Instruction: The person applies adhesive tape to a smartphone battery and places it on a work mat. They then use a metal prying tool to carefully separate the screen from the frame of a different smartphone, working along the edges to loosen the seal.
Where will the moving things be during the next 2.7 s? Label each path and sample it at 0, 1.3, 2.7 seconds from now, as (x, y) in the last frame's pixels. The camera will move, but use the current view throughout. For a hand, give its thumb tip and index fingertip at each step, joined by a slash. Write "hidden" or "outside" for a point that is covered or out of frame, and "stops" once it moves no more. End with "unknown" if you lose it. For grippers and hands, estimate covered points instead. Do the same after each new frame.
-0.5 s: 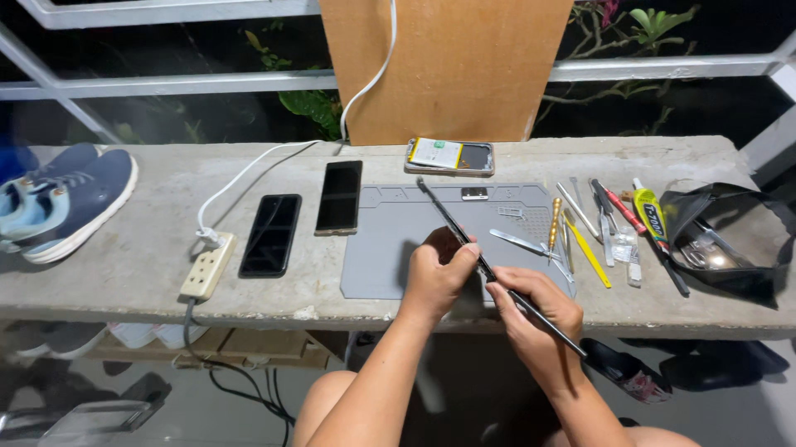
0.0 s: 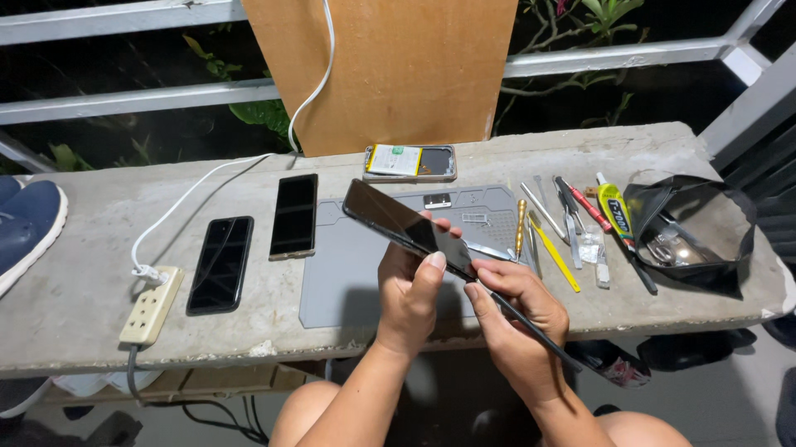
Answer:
long black-handled prying tool: (531, 327) (512, 296) (520, 283)
left hand: (438, 258)/(431, 221) (414, 231)/(427, 221) (444, 252)/(448, 226)
right hand: (470, 288)/(478, 278) (459, 275)/(460, 259) (467, 264)/(467, 252)

